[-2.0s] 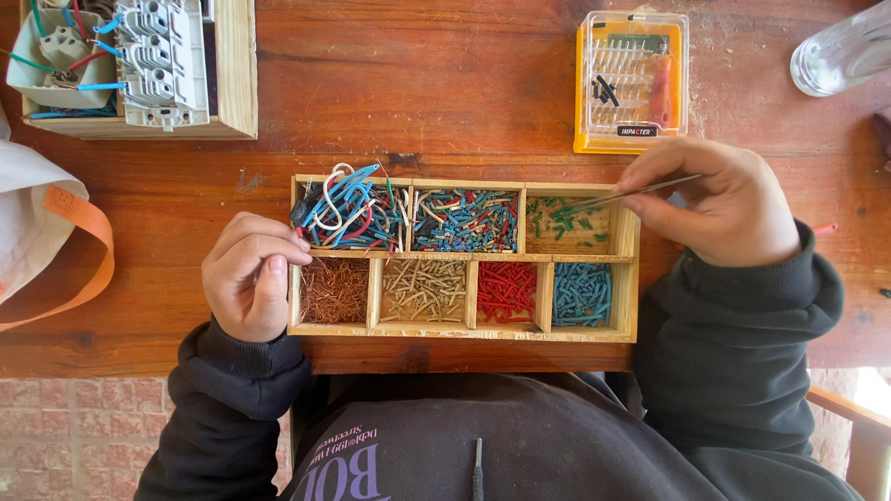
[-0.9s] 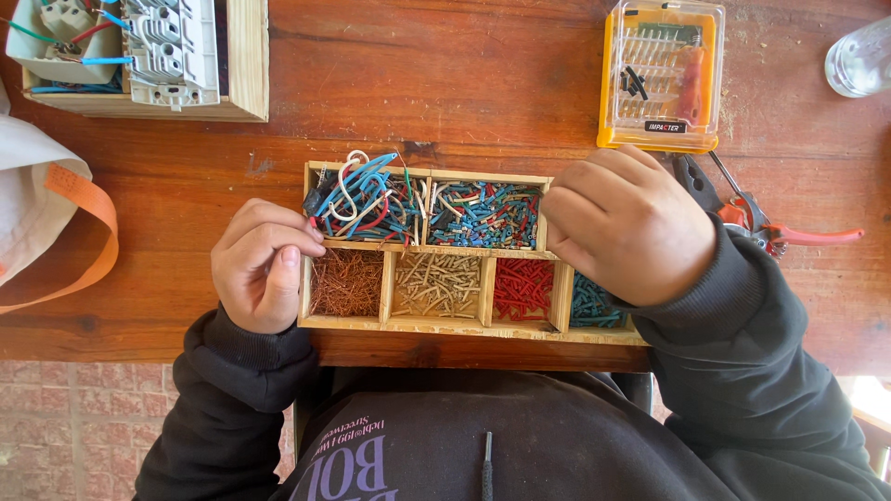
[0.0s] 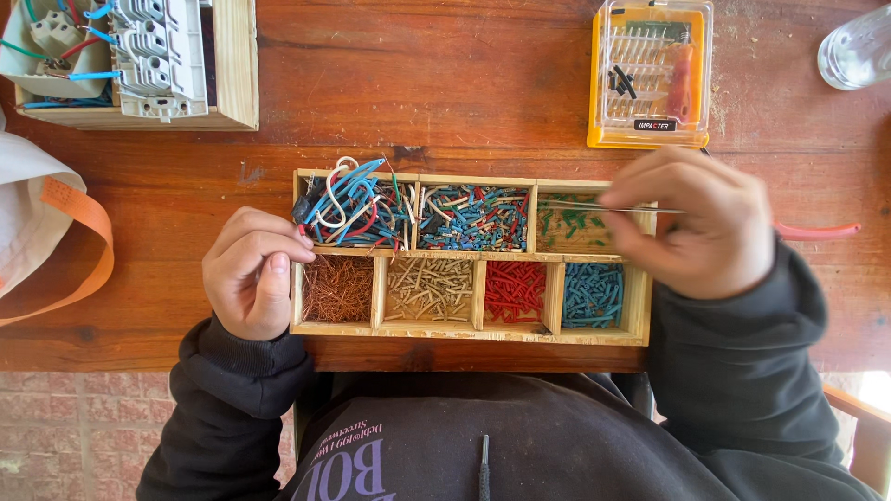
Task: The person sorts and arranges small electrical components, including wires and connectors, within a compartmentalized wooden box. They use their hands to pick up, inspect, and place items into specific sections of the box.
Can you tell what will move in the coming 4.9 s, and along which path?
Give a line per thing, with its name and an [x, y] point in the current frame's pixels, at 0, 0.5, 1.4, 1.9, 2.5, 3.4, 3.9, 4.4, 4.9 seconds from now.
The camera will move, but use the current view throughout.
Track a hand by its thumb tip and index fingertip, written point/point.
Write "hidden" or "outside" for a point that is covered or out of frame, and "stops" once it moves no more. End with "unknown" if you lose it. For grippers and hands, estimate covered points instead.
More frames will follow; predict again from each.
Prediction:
metal tweezers: [615, 209] [539, 207] [397, 316] [354, 314] [369, 306] [367, 251] [370, 232] [375, 249] [368, 249]
short green wire piece with copper core: hidden hidden [348, 293] [320, 295] [327, 288] [339, 298] [342, 292] [345, 290] [337, 290]
left hand: [280, 250]/[310, 259] [280, 251]/[311, 263] [336, 318]/[327, 277] [329, 288]/[324, 290] [318, 279]/[316, 291] [327, 290]/[333, 301] [319, 276]/[325, 287] [353, 294]/[325, 303] [330, 273]/[329, 293]
right hand: [597, 208]/[607, 203] [538, 209]/[538, 206] [411, 343]/[416, 329] [367, 331]/[372, 324] [376, 313]/[382, 315] [346, 301]/[350, 298] [347, 290]/[345, 283] [354, 289]/[348, 280] [343, 303]/[346, 290]

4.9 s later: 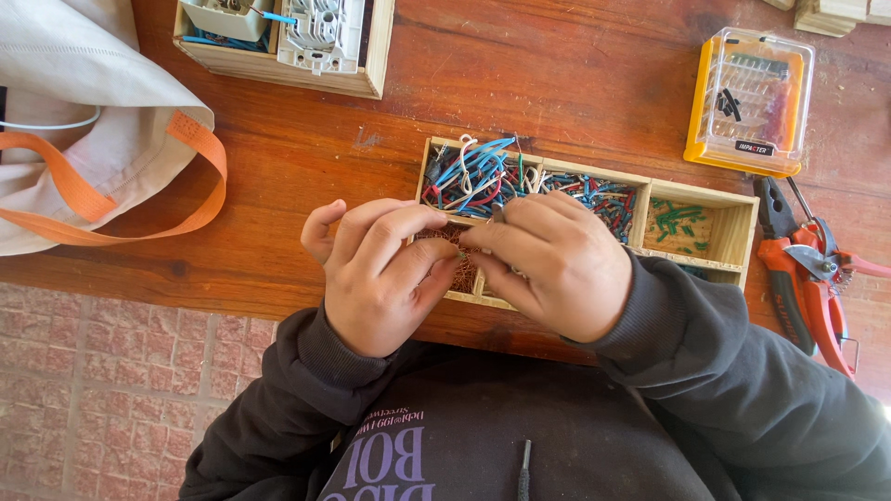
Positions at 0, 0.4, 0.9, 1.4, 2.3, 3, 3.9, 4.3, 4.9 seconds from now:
metal tweezers: [498, 216] [503, 249] [515, 218] [510, 239] [507, 251] [503, 256] [507, 259] [506, 261] [504, 267]
left hand: [456, 234]/[452, 252] [442, 236]/[447, 246] [443, 247]/[444, 244] [451, 255]/[447, 257] stops
right hand: [465, 263]/[470, 251] [511, 229]/[493, 182] [501, 240]/[473, 197] [490, 243]/[503, 227] [483, 266]/[482, 255] [485, 270]/[483, 262] [483, 271]/[495, 270] [481, 274]/[496, 273] [481, 275]/[492, 279]

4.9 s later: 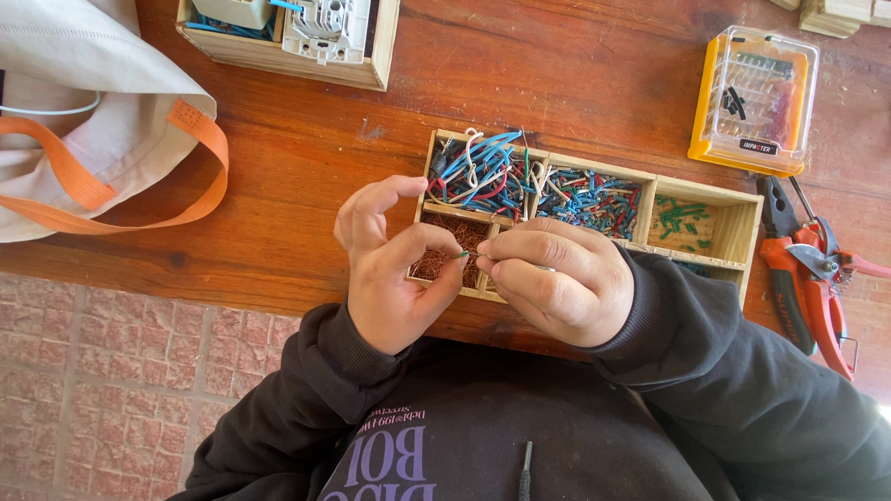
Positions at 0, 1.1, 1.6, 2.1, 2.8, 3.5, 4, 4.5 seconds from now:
metal tweezers: [510, 260] [514, 249] [504, 245] [513, 219] [518, 229] [498, 255] [495, 258] [488, 262]
short green wire piece with copper core: [462, 255] [469, 250] [470, 245] [445, 231] [450, 234] [449, 247] stops
left hand: [457, 251]/[456, 258] [457, 244]/[464, 251] [462, 235]/[456, 247] [441, 232]/[442, 235] [440, 230]/[442, 231] [440, 239]/[444, 245] stops
right hand: [486, 268]/[498, 272] [484, 261]/[508, 259] [483, 258]/[486, 251] [500, 226]/[508, 211] [501, 235]/[536, 198] [494, 259]/[518, 259] [492, 261]/[515, 265] [497, 284]/[504, 282]

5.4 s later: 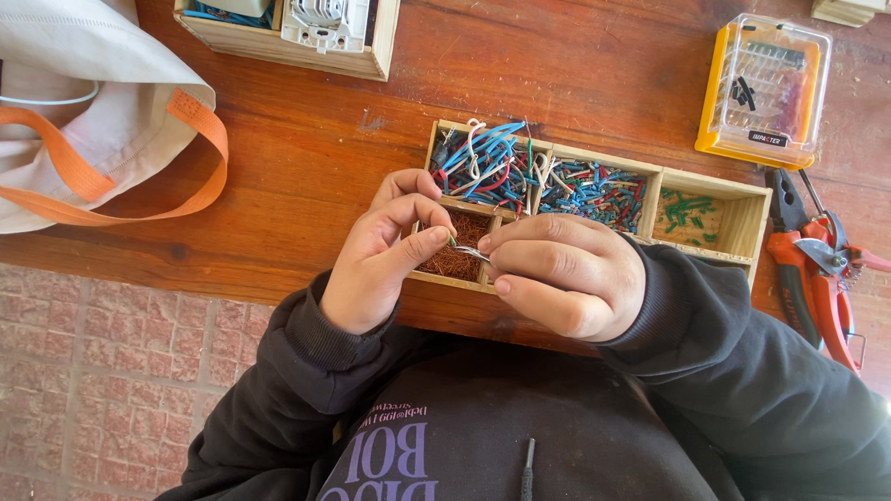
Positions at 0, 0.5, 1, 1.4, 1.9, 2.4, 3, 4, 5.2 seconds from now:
metal tweezers: [490, 259] [489, 254] [489, 256] [489, 256] [492, 254] [503, 236] [509, 229] [504, 224] [764, 225]
short green wire piece with copper core: [452, 241] [453, 240] [451, 239] [451, 240] [451, 233] [456, 230] [460, 231] [442, 226] [702, 212]
left hand: [445, 231]/[448, 237] [447, 229]/[450, 235] [444, 230]/[447, 236] [444, 230]/[447, 236] [444, 224]/[448, 230] [449, 229]/[446, 233] [456, 230]/[448, 233] [436, 218]/[438, 219] [413, 165]/[423, 170]
right hand: [516, 287]/[510, 287] [508, 281]/[506, 279] [511, 283]/[507, 287] [509, 283]/[505, 287] [508, 281]/[509, 280] [494, 238]/[517, 233] [493, 226]/[502, 218] [489, 227]/[498, 214] [756, 223]/[803, 204]

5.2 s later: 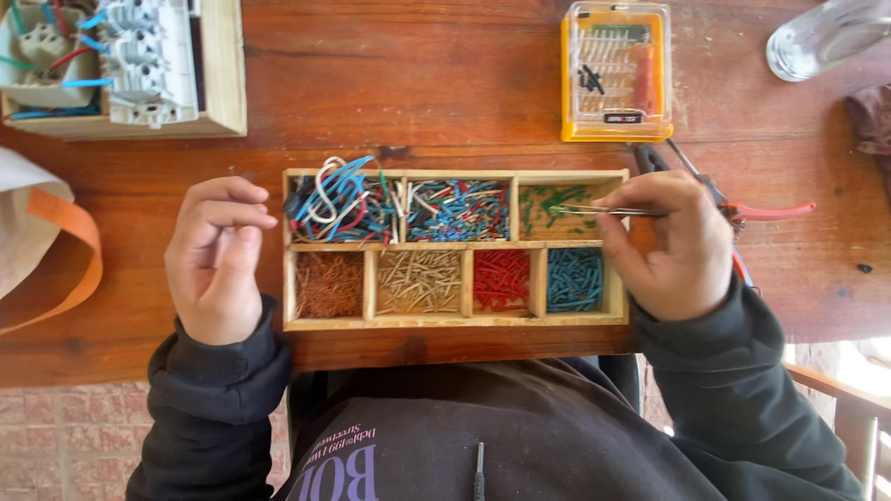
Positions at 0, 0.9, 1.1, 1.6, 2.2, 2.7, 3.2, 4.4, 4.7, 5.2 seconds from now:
metal tweezers: [613, 210] [576, 196] [578, 171] [565, 197] [519, 184] [515, 183] [513, 186] [596, 237] [553, 192] [520, 204]
short blue wire piece: hidden hidden hidden hidden hidden hidden [457, 196] [566, 269] hidden hidden
left hand: [257, 223]/[273, 224] [274, 219]/[297, 183] [282, 213]/[300, 169] [283, 208]/[313, 177] [282, 205]/[316, 174] [286, 203]/[315, 178] [289, 203]/[315, 177] [274, 209]/[306, 176] stops
right hand: [607, 209]/[638, 185] [575, 200]/[613, 170] [602, 188]/[613, 180] [548, 194]/[541, 184] [509, 186]/[504, 173] [507, 185]/[504, 183] [503, 188]/[499, 188] [598, 251]/[588, 246] [533, 196]/[541, 190] [508, 203]/[511, 203]

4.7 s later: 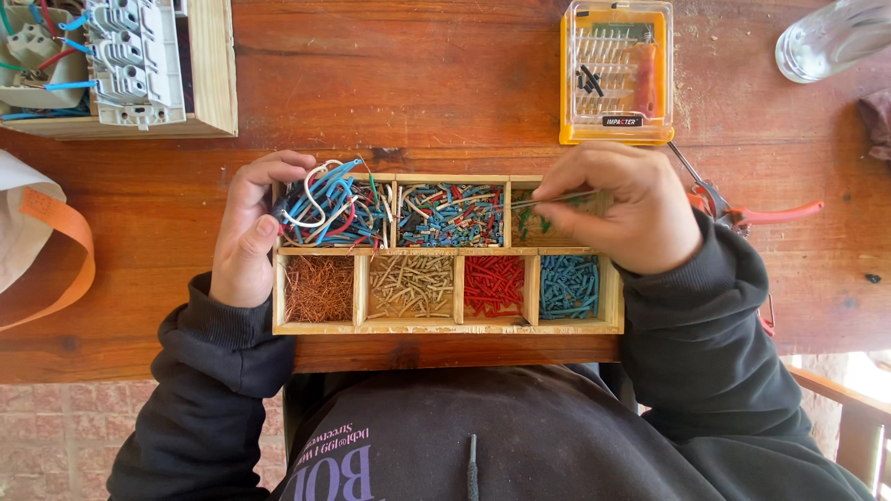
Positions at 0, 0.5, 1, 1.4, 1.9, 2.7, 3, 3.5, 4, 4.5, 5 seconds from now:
metal tweezers: [554, 199] [520, 210] [521, 200] [591, 239] [604, 265] [507, 218] [482, 216] [482, 219] [600, 238] [607, 262] [497, 216]
short blue wire piece: hidden hidden [480, 207] [570, 277] [567, 311] hidden hidden hidden hidden hidden hidden
short blue wire piece: hidden hidden hidden hidden hidden hidden hidden [446, 222] [563, 241] [565, 261] hidden
right hand: [534, 202]/[542, 197] [508, 209]/[511, 209] [507, 203]/[512, 203] [595, 200]/[588, 204] [621, 259]/[607, 257] [500, 217]/[490, 215] [483, 215]/[478, 212] [481, 219]/[481, 216] [596, 236]/[591, 235] [609, 258]/[607, 256] [499, 215]/[504, 215]

